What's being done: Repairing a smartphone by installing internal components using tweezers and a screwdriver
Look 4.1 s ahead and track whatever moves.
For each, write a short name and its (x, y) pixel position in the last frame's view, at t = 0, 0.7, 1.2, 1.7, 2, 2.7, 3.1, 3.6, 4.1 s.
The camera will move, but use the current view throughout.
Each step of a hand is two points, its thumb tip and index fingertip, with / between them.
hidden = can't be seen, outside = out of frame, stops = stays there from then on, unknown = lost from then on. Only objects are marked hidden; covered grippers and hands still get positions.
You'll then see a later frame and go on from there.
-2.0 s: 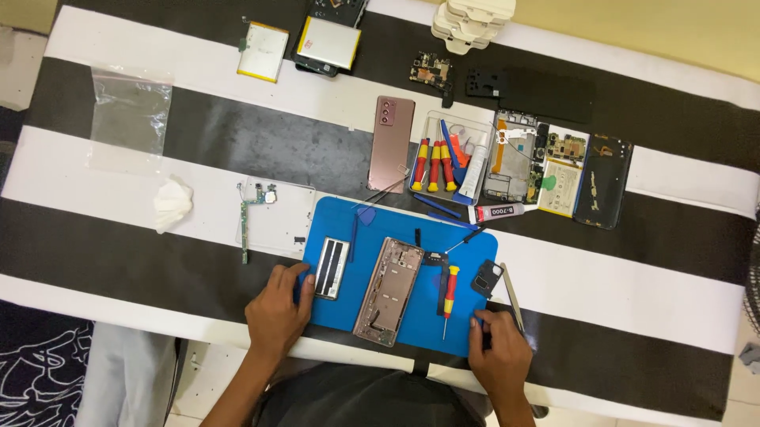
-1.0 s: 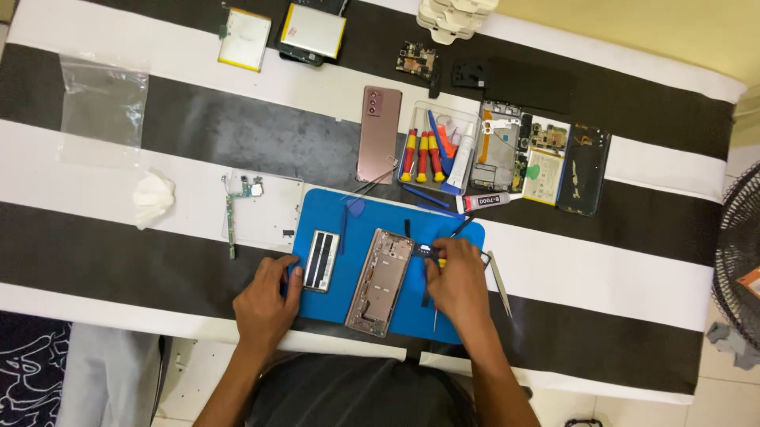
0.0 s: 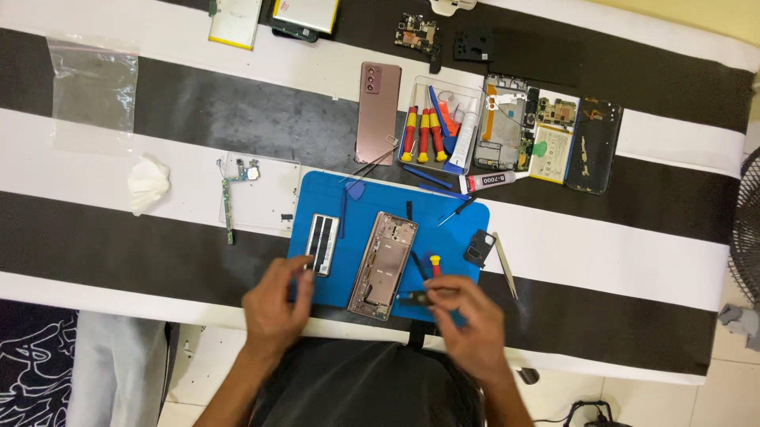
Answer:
black L-shaped speaker bracket: (418, 294) (390, 302) (390, 304) (354, 296) (363, 295) (364, 318) (345, 307) (375, 295) (405, 252)
left hand: (309, 275)/(310, 259) (370, 311)/(356, 272) (367, 319)/(365, 302) (353, 308)/(351, 329) (365, 316)/(361, 335) (343, 321)/(344, 310) (323, 309)/(326, 295) (362, 318)/(363, 305) (370, 300)/(370, 273)
right hand: (431, 302)/(432, 302) (398, 310)/(401, 309) (404, 316)/(392, 309) (383, 275)/(379, 249) (389, 258)/(387, 258) (407, 286)/(402, 289) (409, 293)/(394, 277) (399, 271)/(393, 269) (433, 231)/(427, 229)

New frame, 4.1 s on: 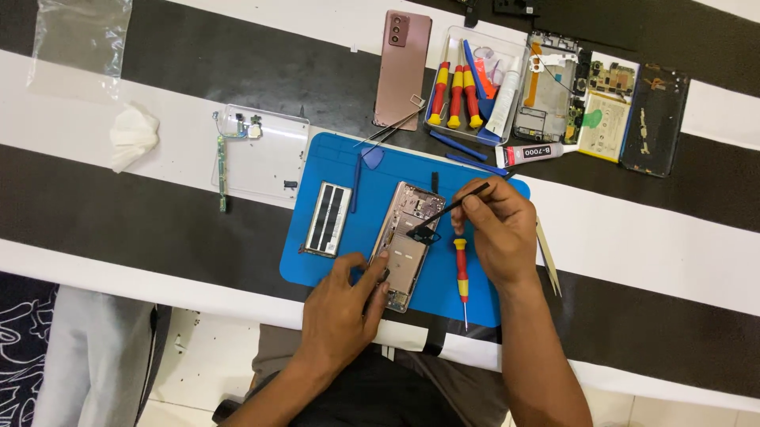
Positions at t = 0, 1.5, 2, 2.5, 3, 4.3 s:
black L-shaped speaker bracket: (431, 225) (477, 164) (485, 163) (470, 159) (471, 175) (507, 176)
green L-shaped circuit board: (226, 146) (226, 146) (254, 169) (246, 188) (319, 242) (382, 218)
left hand: (383, 286)/(384, 253) (229, 195)/(209, 178) (214, 210)/(211, 202) (186, 227)/(185, 221) (268, 260)/(268, 247) (331, 255)/(332, 244)
right hand: (467, 199)/(459, 198) (471, 187)/(470, 171) (474, 186)/(469, 178) (443, 212)/(446, 204) (477, 183)/(474, 176) (417, 246)/(421, 200)

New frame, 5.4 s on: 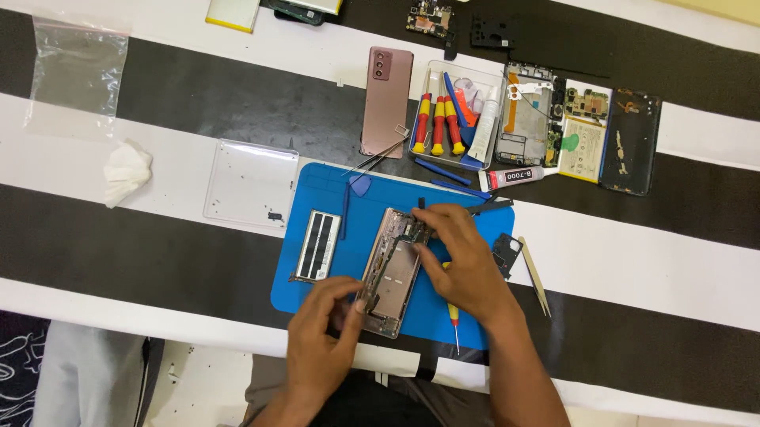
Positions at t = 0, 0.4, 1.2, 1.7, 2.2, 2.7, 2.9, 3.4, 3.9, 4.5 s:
left hand: (359, 303)/(362, 288) (355, 301)/(360, 286) (360, 305)/(364, 285) (366, 304)/(373, 286) (365, 323)/(372, 299) (383, 320)/(372, 282) (385, 320)/(375, 283) (366, 315)/(366, 286) (356, 308)/(361, 285) (364, 302)/(373, 278)
right hand: (416, 247)/(413, 211) (416, 245)/(417, 201) (416, 248)/(412, 230) (417, 242)/(413, 226) (420, 239)/(418, 229) (418, 240)/(417, 229) (417, 241)/(416, 230) (415, 246)/(415, 234) (383, 282)/(381, 276) (392, 265)/(378, 258)

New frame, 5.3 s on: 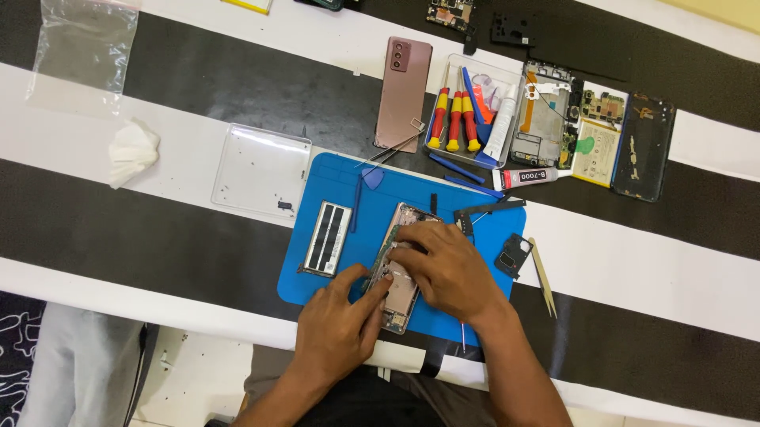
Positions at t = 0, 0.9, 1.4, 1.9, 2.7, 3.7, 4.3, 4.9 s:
left hand: (379, 303)/(388, 274) (383, 303)/(389, 275) (386, 304)/(388, 277) (395, 309)/(390, 278) (402, 317)/(387, 279) (406, 322)/(388, 280) (405, 319)/(388, 274) (414, 284)/(407, 252)
right hand: (403, 261)/(390, 253) (412, 265)/(396, 259) (404, 265)/(394, 258) (400, 264)/(394, 258) (413, 237)/(409, 221) (409, 233)/(409, 225) (429, 234)/(424, 224) (425, 237)/(423, 221)

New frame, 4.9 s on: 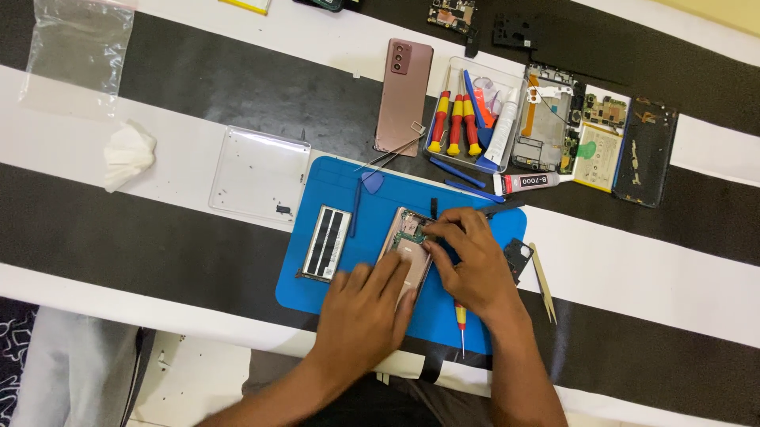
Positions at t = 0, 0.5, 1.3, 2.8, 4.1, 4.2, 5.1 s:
green L-shaped circuit board: (401, 237) (423, 233) (423, 231) (428, 234) (418, 229) (419, 229) (409, 234)
left hand: (415, 291)/(409, 258) (419, 267)/(416, 234) (415, 264)/(418, 231) (414, 261)/(423, 227) (408, 251)/(418, 220) (407, 249)/(418, 220) (379, 246)/(399, 229)

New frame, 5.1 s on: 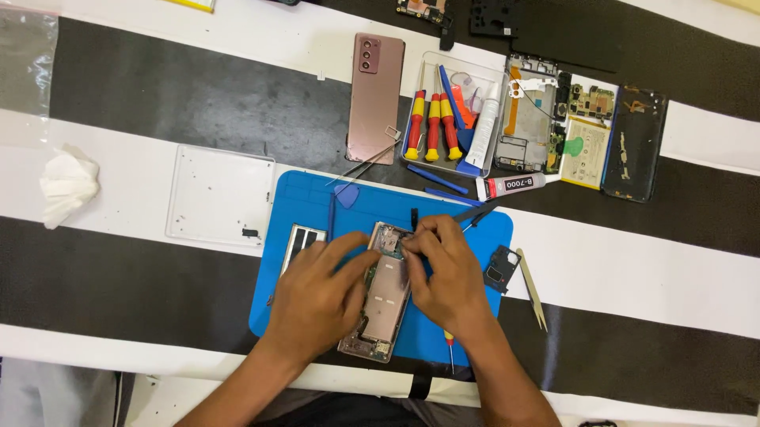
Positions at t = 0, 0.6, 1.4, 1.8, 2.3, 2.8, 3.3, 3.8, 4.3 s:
silver metal tweezers: (532, 288) (532, 288) (532, 288) (532, 288) (532, 288) (532, 288) (532, 288) (527, 283) (516, 249)
red and yellow screwdriver: (449, 336) (449, 336) (449, 336) hidden hidden hidden (448, 334) (446, 319) (446, 319)
left hand: (355, 269)/(376, 250) (349, 296)/(372, 273) (358, 298)/(372, 274) (359, 294)/(364, 256) (360, 291)/(363, 254) (364, 281)/(363, 245) (362, 291)/(388, 263) (364, 283)/(388, 258) (368, 283)/(390, 258)
right hand: (408, 249)/(410, 247) (401, 252)/(408, 256) (403, 251)/(411, 259) (383, 282)/(376, 277) (385, 275)/(380, 275) (398, 271)/(384, 274) (420, 250)/(416, 249) (510, 295)/(532, 281) (498, 267)/(510, 234)

